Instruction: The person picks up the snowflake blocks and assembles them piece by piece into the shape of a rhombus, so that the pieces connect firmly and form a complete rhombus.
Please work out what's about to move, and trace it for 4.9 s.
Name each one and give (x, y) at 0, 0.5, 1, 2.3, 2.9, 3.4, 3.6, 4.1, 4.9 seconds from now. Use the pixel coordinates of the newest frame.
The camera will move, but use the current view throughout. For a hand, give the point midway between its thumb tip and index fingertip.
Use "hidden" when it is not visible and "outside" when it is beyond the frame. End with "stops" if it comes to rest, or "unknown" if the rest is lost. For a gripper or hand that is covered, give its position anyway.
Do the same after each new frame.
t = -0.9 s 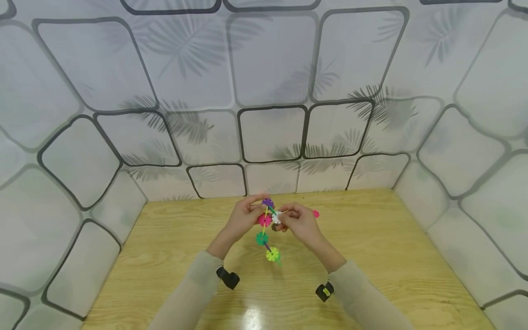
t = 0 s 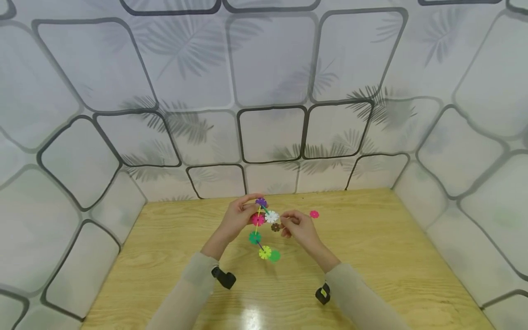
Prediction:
right hand: (281, 218) (279, 227) (275, 227) (278, 230) (281, 224) (277, 223) stops

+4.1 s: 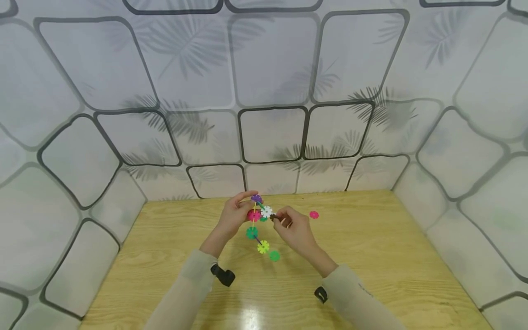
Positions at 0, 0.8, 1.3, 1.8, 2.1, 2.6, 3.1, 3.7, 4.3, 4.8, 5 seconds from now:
multicolored snowflake block chain: (256, 221) (259, 221) (263, 224) (266, 231) (264, 229) (258, 220) stops
brown snowflake block: (275, 217) (277, 219) (279, 217) (277, 218) (273, 216) (261, 204) stops
left hand: (256, 197) (258, 197) (258, 199) (268, 212) (267, 212) (257, 203) stops
right hand: (274, 220) (275, 222) (277, 219) (274, 219) (273, 217) (276, 227) (275, 250) (273, 259) stops

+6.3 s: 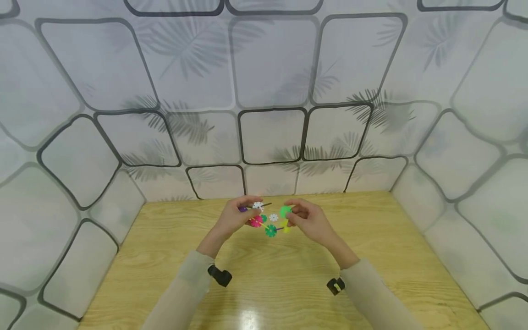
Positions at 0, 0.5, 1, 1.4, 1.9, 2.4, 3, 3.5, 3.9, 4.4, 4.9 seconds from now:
multicolored snowflake block chain: (259, 222) (260, 224) (260, 225) (261, 225) (263, 226) (263, 225) (264, 231) stops
brown snowflake block: (266, 204) (269, 208) (270, 209) (271, 209) (273, 210) (272, 209) (270, 214) (270, 217) (268, 215) stops
light green snowflake block: (285, 212) (282, 209) (281, 207) (280, 207) (281, 207) (280, 207) (278, 210) (278, 213) (277, 213) stops
left hand: (262, 205) (264, 208) (265, 209) (266, 209) (267, 210) (268, 209) (273, 213) (275, 213) (273, 213) stops
right hand: (285, 210) (281, 207) (280, 205) (280, 205) (280, 206) (280, 206) (279, 208) (278, 213) (286, 208) (304, 202) (313, 210)

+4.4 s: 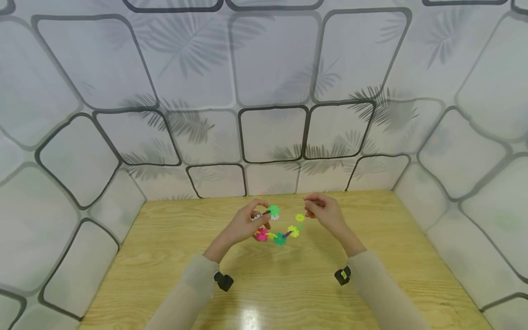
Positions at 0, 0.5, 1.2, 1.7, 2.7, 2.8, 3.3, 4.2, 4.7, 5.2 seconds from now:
pink snowflake block: hidden (314, 214) (315, 215) (314, 216) (312, 211) (310, 209) (299, 202) (283, 208) stops
right hand: (305, 201) (315, 209) (316, 213) (313, 216) (313, 211) (310, 209) (298, 204) (282, 210) stops

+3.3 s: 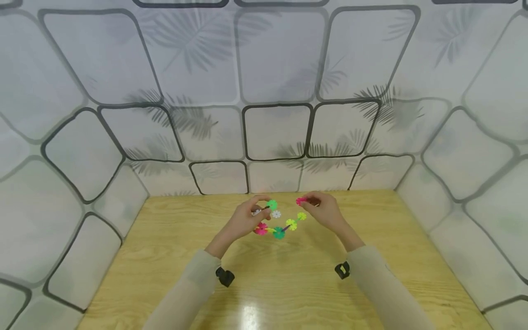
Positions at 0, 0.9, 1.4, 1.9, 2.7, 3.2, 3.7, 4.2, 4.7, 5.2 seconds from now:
pink snowflake block: (301, 201) (285, 206) (284, 206) (283, 206) (282, 204) (283, 205) (281, 205) (283, 204) (281, 203) (276, 209)
right hand: (300, 202) (285, 208) stops

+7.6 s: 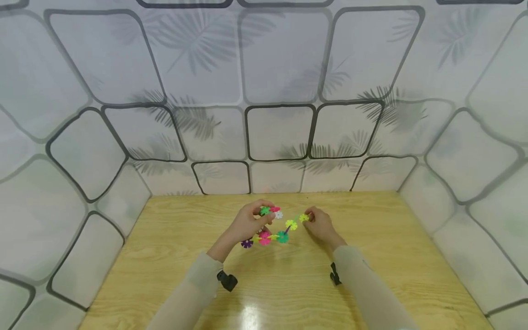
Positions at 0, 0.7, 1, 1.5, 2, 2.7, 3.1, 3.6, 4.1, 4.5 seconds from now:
neon yellow snowflake block: (304, 218) (303, 209) (298, 204) (292, 204) (287, 207) (284, 207) (282, 207) (279, 209) stops
right hand: (305, 219) (304, 206) (300, 201) (293, 201) (288, 203) (285, 204) (284, 204) (280, 206) (280, 206) (285, 202)

